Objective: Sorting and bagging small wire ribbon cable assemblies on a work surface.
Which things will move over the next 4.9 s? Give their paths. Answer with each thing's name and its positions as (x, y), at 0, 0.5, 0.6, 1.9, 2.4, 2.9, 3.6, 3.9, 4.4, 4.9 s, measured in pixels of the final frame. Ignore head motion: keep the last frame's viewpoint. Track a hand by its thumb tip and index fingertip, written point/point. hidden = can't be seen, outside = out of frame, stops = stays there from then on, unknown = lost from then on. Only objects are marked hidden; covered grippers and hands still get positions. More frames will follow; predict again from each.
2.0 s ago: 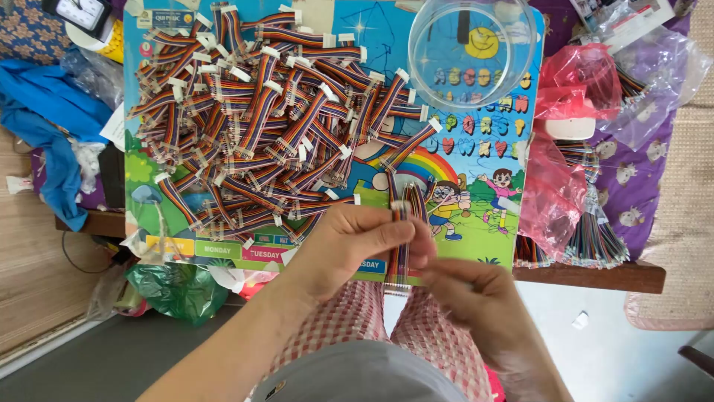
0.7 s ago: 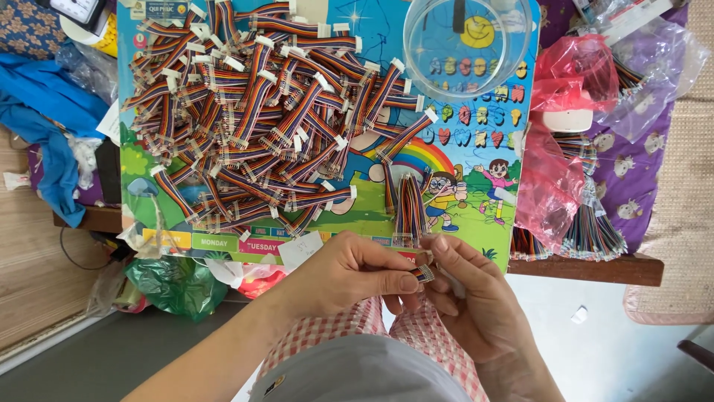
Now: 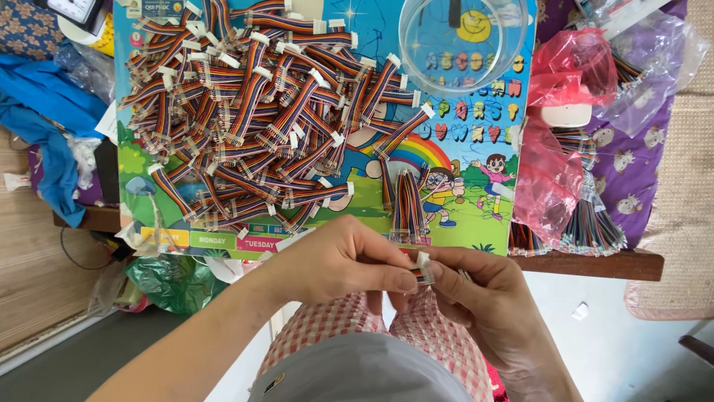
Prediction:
rainbow ribbon cable: (393, 274) (382, 284) (383, 284) (385, 275) (388, 264) (382, 255) (380, 249) (378, 251) (374, 241) (343, 201)
white plastic connector: (425, 267) (424, 282) (424, 282) (413, 275) (416, 264) (411, 261) (404, 258) (402, 260) (401, 252) (368, 201)
handful of white connectors: (463, 277) hidden hidden (458, 288) (455, 280) (454, 280) (448, 276) (448, 280) (444, 272) hidden
left hand: (415, 285)/(412, 298) (406, 288)/(398, 304) (406, 291)/(399, 305) (405, 282)/(393, 295) (403, 268)/(387, 295) (402, 262)/(370, 276) (399, 257)/(381, 275) (399, 263)/(362, 275) (394, 249)/(379, 261) (358, 206)/(348, 220)
right hand: (431, 270)/(412, 253) (436, 287)/(420, 268) (434, 283)/(416, 265) (412, 283)/(411, 267) (415, 272)/(414, 257) (414, 271)/(412, 255) (410, 268)/(409, 254) (404, 270)/(402, 256) (410, 263)/(406, 248) (422, 252)/(410, 247)

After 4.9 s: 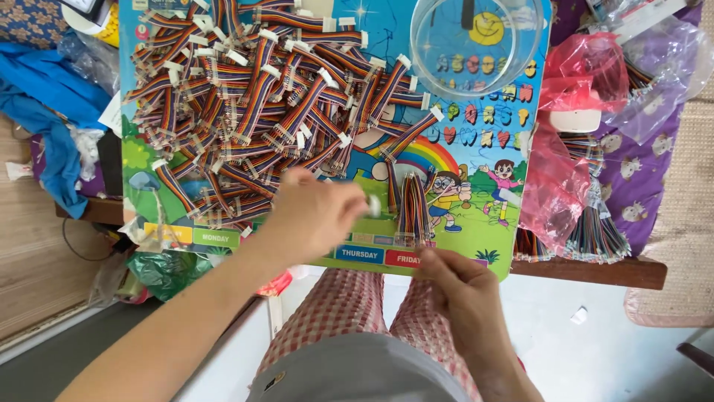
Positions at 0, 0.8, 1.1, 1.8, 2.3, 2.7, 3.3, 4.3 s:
rainbow ribbon cable: (348, 205) (335, 167) stops
rainbow ribbon cable: hidden (403, 207) (414, 211) (410, 239) (407, 291) (409, 297) (401, 308) (396, 301)
white plastic connector: (374, 205) (360, 147) stops
left hand: (362, 209)/(352, 223) (413, 232)/(394, 242) (427, 237)/(410, 244) (422, 222)/(436, 223) (441, 280)/(409, 302) (439, 292)/(387, 307) (436, 303)/(437, 321) (433, 287)/(435, 293)
right hand: (426, 257)/(413, 252) (417, 245)/(414, 235) (428, 249)/(423, 262) (416, 275)/(416, 298) (454, 253)/(453, 289) (454, 269)/(424, 255) (450, 267)/(466, 315) (442, 264)/(429, 261)

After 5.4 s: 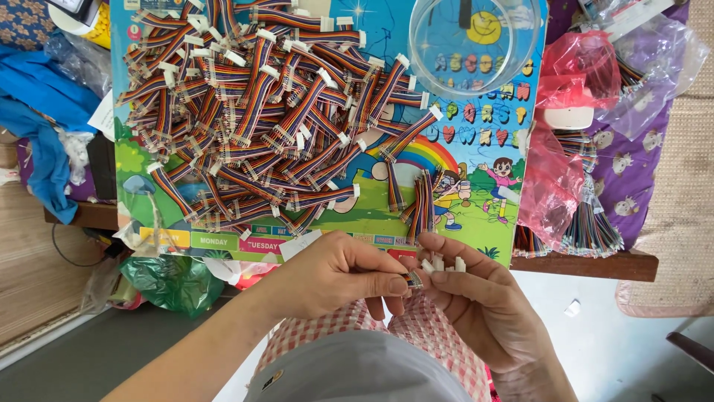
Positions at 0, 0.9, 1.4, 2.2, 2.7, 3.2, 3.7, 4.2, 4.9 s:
rainbow ribbon cable: (385, 281) (390, 285) (389, 290) (386, 291) (391, 283) (394, 270) (395, 266) (393, 259) (374, 238)
white plastic connector: (427, 267) (418, 274) (430, 287) (424, 290) (426, 284) (428, 271) (425, 269) (422, 265) (405, 245)
handful of white connectors: (448, 265) (461, 298) hidden hidden (466, 293) (466, 285) (465, 284) (460, 284) hidden
left hand: (406, 286)/(415, 296) (409, 294)/(417, 298) (414, 301)/(404, 315) (412, 305)/(395, 312) (417, 292)/(399, 304) (415, 278)/(404, 299) (415, 270)/(398, 288) (414, 266)/(375, 276) (400, 247)/(385, 264)
right hand: (438, 279)/(425, 239) (420, 287)/(411, 261) (438, 293)/(419, 272) (434, 299)/(422, 280) (432, 293)/(427, 278) (433, 276)/(427, 264) (426, 277)/(425, 267) (420, 273)/(416, 259) (412, 252)/(403, 238)

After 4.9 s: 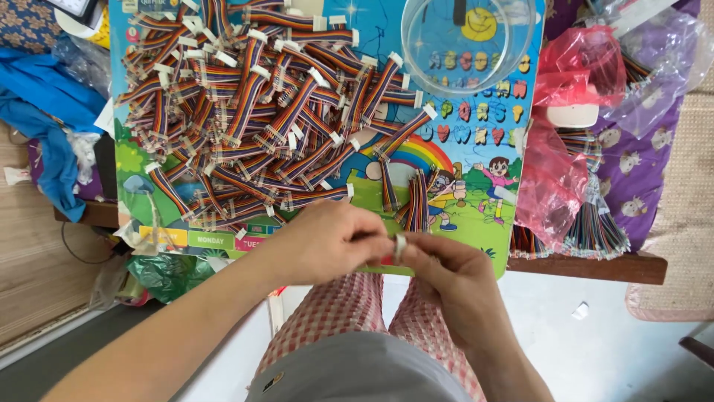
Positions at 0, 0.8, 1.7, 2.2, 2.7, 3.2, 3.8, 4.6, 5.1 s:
rainbow ribbon cable: hidden (382, 196) (386, 257) (382, 270) (382, 273) (388, 287) (370, 294) (384, 288) (392, 276)
white plastic connector: hidden hidden hidden hidden (431, 259) (421, 275) (423, 284) (424, 284) (428, 277)
handful of white connectors: hidden hidden hidden hidden (448, 294) (444, 304) hidden hidden (468, 286)
left hand: (394, 249)/(378, 267) (383, 222)/(391, 216) (409, 237)/(426, 232) (420, 262)/(418, 272) (412, 273)/(406, 288) (416, 293)/(417, 303) (411, 295)/(397, 311) (412, 294)/(395, 300) (409, 297)/(417, 295)
right hand: (406, 254)/(397, 240) (392, 238)/(387, 232) (441, 249)/(427, 242) (427, 241)/(415, 238) (434, 264)/(413, 235) (426, 276)/(410, 256) (435, 290)/(429, 271) (431, 290)/(426, 272) (432, 282)/(430, 264)

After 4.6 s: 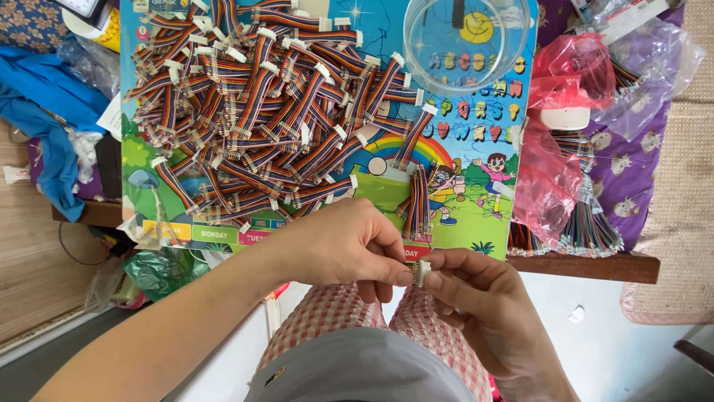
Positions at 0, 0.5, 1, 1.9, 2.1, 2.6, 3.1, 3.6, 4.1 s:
rainbow ribbon cable: (385, 275) (393, 262) (394, 258) (391, 242) (390, 247) (389, 254) (380, 246) (357, 194) (339, 156)
white plastic connector: (423, 272) (428, 263) (429, 262) (430, 253) (422, 256) (419, 259) (411, 250) (386, 186) (368, 140)
handful of white connectors: hidden (465, 277) (464, 274) (463, 268) (459, 272) (456, 274) (445, 267) hidden hidden
left hand: (412, 282)/(396, 288) (409, 283)/(417, 283) (417, 262)/(413, 276) (421, 250)/(412, 239) (416, 254)/(388, 277) (406, 265)/(376, 282) (405, 251)/(379, 280) (370, 185)/(371, 170) (420, 232)/(429, 233)
right hand: (430, 281)/(424, 265) (431, 272)/(428, 257) (431, 270)/(427, 255) (434, 269)/(429, 250) (423, 270)/(423, 251) (420, 270)/(419, 256) (412, 261)/(411, 246) (404, 240)/(429, 238) (420, 243)/(413, 234)

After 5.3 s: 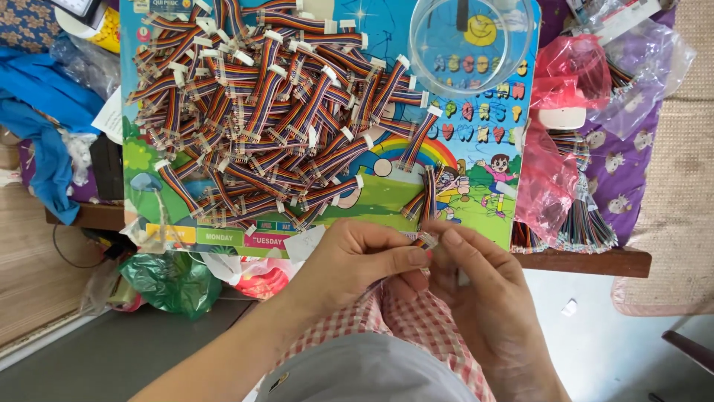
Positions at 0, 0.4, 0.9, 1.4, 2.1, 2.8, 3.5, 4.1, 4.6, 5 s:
rainbow ribbon cable: (393, 266) (389, 254) (400, 268) (422, 271) (407, 281) (413, 271) (416, 266) (419, 250) (417, 241) (406, 238)
white plastic connector: hidden (440, 250) (445, 242) (444, 252) (447, 255) (451, 254) (450, 251) (450, 242) (452, 234) (436, 231)
handful of white connectors: hidden hidden hidden (476, 244) hidden hidden (484, 238) (488, 236) (491, 233) (472, 232)
left hand: (426, 257)/(429, 268) (412, 249)/(418, 260) (425, 267)/(433, 276) (458, 273)/(468, 278) (447, 270)/(445, 286) (452, 259)/(446, 279) (451, 257)/(443, 271) (443, 248)/(428, 275) (452, 238)/(418, 261) (432, 234)/(411, 264)
right hand: (449, 237)/(425, 225) (443, 251)/(432, 234) (443, 219)/(433, 238) (454, 259)/(427, 243) (460, 258)/(434, 238) (463, 257)/(439, 239) (461, 254)/(439, 238) (449, 248)/(439, 235) (451, 242)/(439, 232) (436, 240)/(425, 229)

